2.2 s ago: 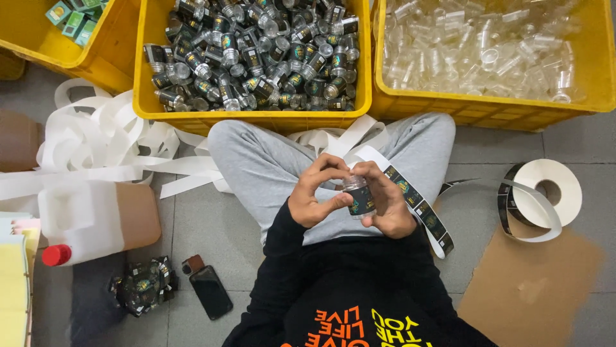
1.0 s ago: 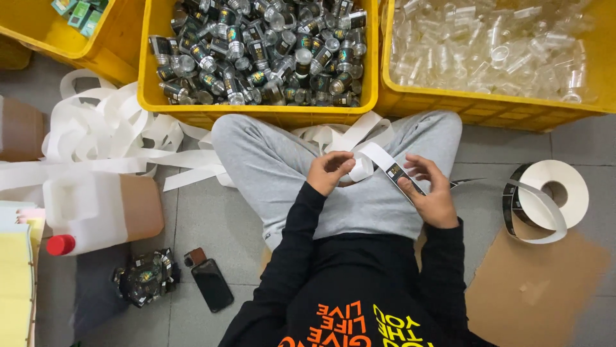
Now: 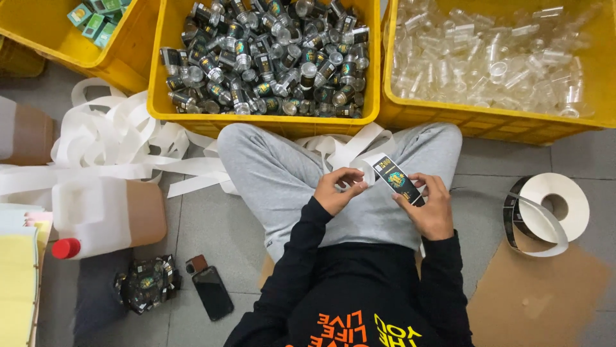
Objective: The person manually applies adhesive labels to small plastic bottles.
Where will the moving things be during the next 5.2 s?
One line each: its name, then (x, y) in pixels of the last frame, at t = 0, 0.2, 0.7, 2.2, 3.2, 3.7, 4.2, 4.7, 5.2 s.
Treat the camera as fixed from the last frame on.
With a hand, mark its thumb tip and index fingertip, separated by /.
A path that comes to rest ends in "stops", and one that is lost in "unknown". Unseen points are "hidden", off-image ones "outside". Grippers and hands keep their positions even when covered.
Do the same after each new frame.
black adhesive label: (398, 180) (391, 181) (382, 191) (372, 175) (376, 194) (365, 187) (346, 184) (327, 171) (319, 168)
white backing strip with black labels: (393, 174) (388, 178) (386, 193) (381, 186) (385, 196) (381, 192) (381, 195) (395, 186) (400, 180)
left hand: (368, 185)/(363, 175) (375, 190)/(370, 173) (382, 198)/(378, 174) (371, 196)/(361, 166) (380, 209)/(379, 191) (358, 189)/(364, 189) (333, 176)/(342, 181) (297, 164)/(308, 178) (281, 166)/(291, 173)
right hand: (394, 197)/(410, 177) (384, 197)/(401, 175) (371, 197)/(393, 174) (387, 194)/(395, 186) (374, 195)/(392, 181) (378, 195)/(398, 180) (383, 195)/(403, 178) (403, 188)/(420, 168) (403, 187)/(419, 172)

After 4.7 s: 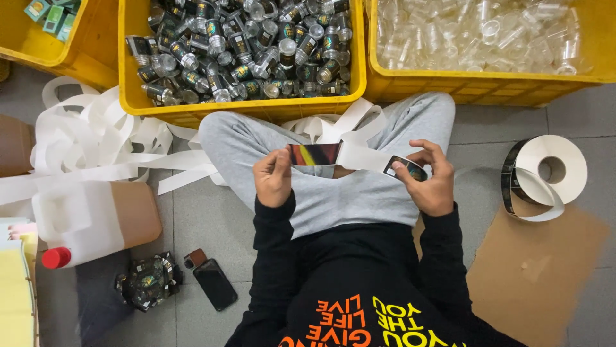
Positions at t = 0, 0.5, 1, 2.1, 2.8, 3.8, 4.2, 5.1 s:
small clear plastic bottle: hidden hidden hidden hidden hidden (411, 34) (395, 74) (357, 146)
black adhesive label: (314, 154) (306, 151) (361, 170) (324, 168) (312, 167) (310, 166) (330, 163) (348, 171)
white backing strip with black labels: (387, 164) (392, 157) (378, 149) (386, 161) stops
left hand: (282, 149)/(295, 163) (266, 153)/(277, 158) (336, 161)/(339, 152) (325, 177)/(315, 146) (319, 183)/(303, 145) (314, 183)/(303, 145) (338, 183)/(324, 143) (357, 191)/(349, 155)
right hand: (395, 165)/(411, 143) (395, 164)/(410, 147) (346, 184)/(371, 148) (374, 134)/(374, 108) (380, 66)/(394, 49) (424, 13)/(406, 22) (414, 30)/(386, 70) (369, 113)/(341, 113)

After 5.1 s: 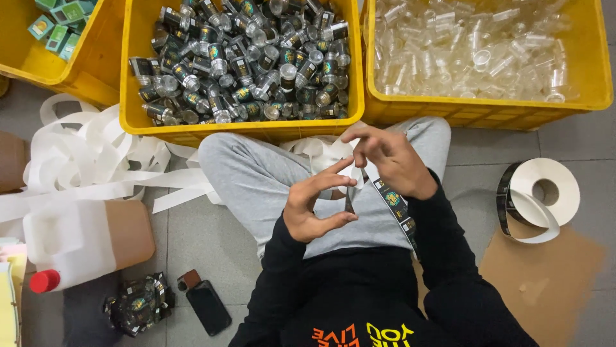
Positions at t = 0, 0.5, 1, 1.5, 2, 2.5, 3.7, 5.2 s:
small clear plastic bottle: (357, 172) hidden hidden hidden (332, 152) (371, 150) (362, 179) (374, 183)
black adhesive label: (348, 198) (295, 190) (290, 190) (290, 189) (287, 187) (292, 188) (333, 214) (340, 202)
white backing strip with black labels: (386, 190) (368, 144) (371, 159) (361, 144) stops
left hand: (357, 217)/(350, 182) (300, 202)/(280, 164) (293, 201)/(275, 166) (289, 199)/(272, 163) (287, 197)/(268, 161) (293, 198)/(271, 160) (332, 235)/(321, 191) (352, 210)/(355, 201)
right hand: (370, 141)/(342, 139) (334, 144)/(333, 138) (326, 167)/(326, 162) (331, 147)/(337, 142) (331, 155)/(332, 147) (382, 160)/(385, 138) (359, 200)/(364, 145) (367, 209)/(374, 146)

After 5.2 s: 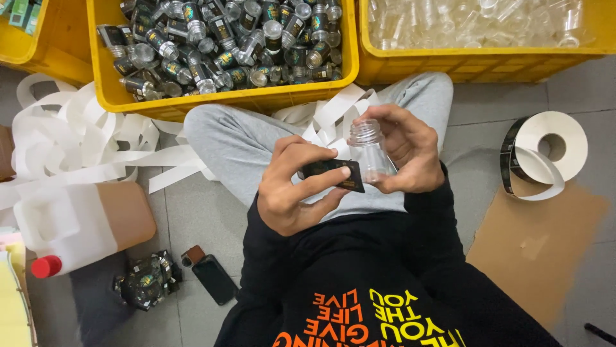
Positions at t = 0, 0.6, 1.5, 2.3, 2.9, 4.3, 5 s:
small clear plastic bottle: (371, 152) (367, 153) (365, 154) (366, 156) (359, 164) (348, 163) (341, 161)
black adhesive label: (334, 174) (335, 169) (335, 168) (336, 169) (349, 177) (340, 172) (340, 168)
left hand: (347, 182)/(350, 173) (341, 176)/(349, 167) (341, 175)/(349, 166) (340, 175)/(348, 167) (357, 198)/(342, 158) (366, 191)/(355, 139) (368, 188)/(349, 131)
right hand: (363, 180)/(369, 111) (363, 176)/(368, 118) (362, 175)/(365, 119) (360, 177)/(365, 121) (356, 186)/(359, 132) (352, 186)/(352, 130) (343, 194)/(344, 129)

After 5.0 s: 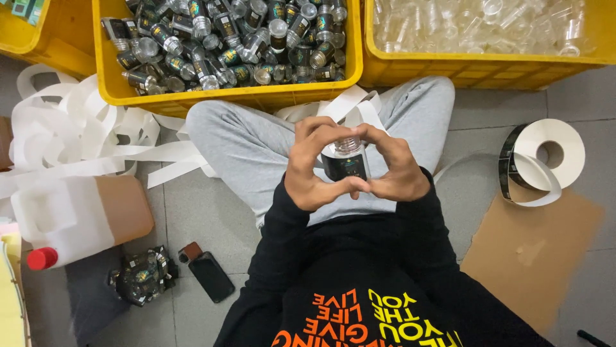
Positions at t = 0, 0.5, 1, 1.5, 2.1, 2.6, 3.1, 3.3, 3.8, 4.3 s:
black adhesive label: (344, 167) (342, 169) (347, 170) (347, 171) (351, 168) (343, 173) (345, 177) stops
left hand: (371, 188)/(354, 130) (372, 183)/(358, 137) (370, 199)/(358, 130) (362, 181)/(356, 135) (356, 166)/(350, 136) (369, 196)/(357, 130) (358, 180)/(357, 141) (364, 211)/(360, 142) (361, 193)/(358, 148) (353, 168)/(355, 144)
right hand: (345, 193)/(348, 128) (349, 195)/(349, 135) (360, 203)/(348, 134) (362, 203)/(350, 133) (343, 204)/(346, 125) (341, 192)/(349, 133) (343, 197)/(355, 143) (349, 201)/(357, 144) (358, 211)/(354, 137) (346, 202)/(348, 141)

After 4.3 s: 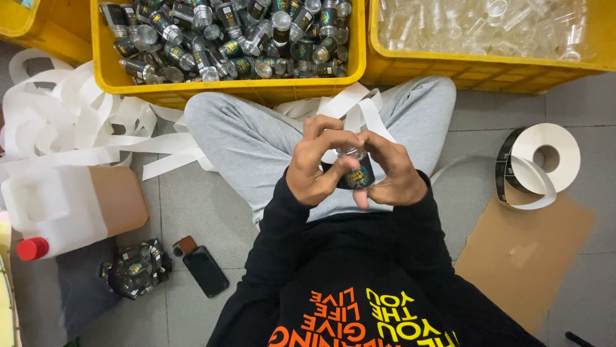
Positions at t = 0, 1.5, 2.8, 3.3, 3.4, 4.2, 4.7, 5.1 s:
small clear plastic bottle: (353, 167) (364, 168) (368, 164) (367, 161) (369, 159) (288, 59) hidden hidden
black adhesive label: (354, 173) (366, 175) (373, 167) (372, 164) (374, 161) (285, 54) hidden hidden
white backing strip with black labels: (378, 125) (378, 125) (378, 125) (378, 125) (378, 125) (378, 125) (397, 150) (397, 150)
left hand: (361, 167)/(364, 142) (373, 180)/(370, 141) (366, 188)/(363, 134) (367, 184)/(361, 128) (369, 185)/(365, 134) (294, 87)/(289, 80) (332, 128)/(329, 120) (349, 143)/(345, 128)
right hand: (350, 201)/(354, 139) (394, 205)/(360, 131) (421, 166)/(354, 143) (418, 163)/(350, 135) (415, 164)/(348, 137) (387, 156)/(390, 119) (391, 160)/(416, 143) (393, 168)/(409, 153)

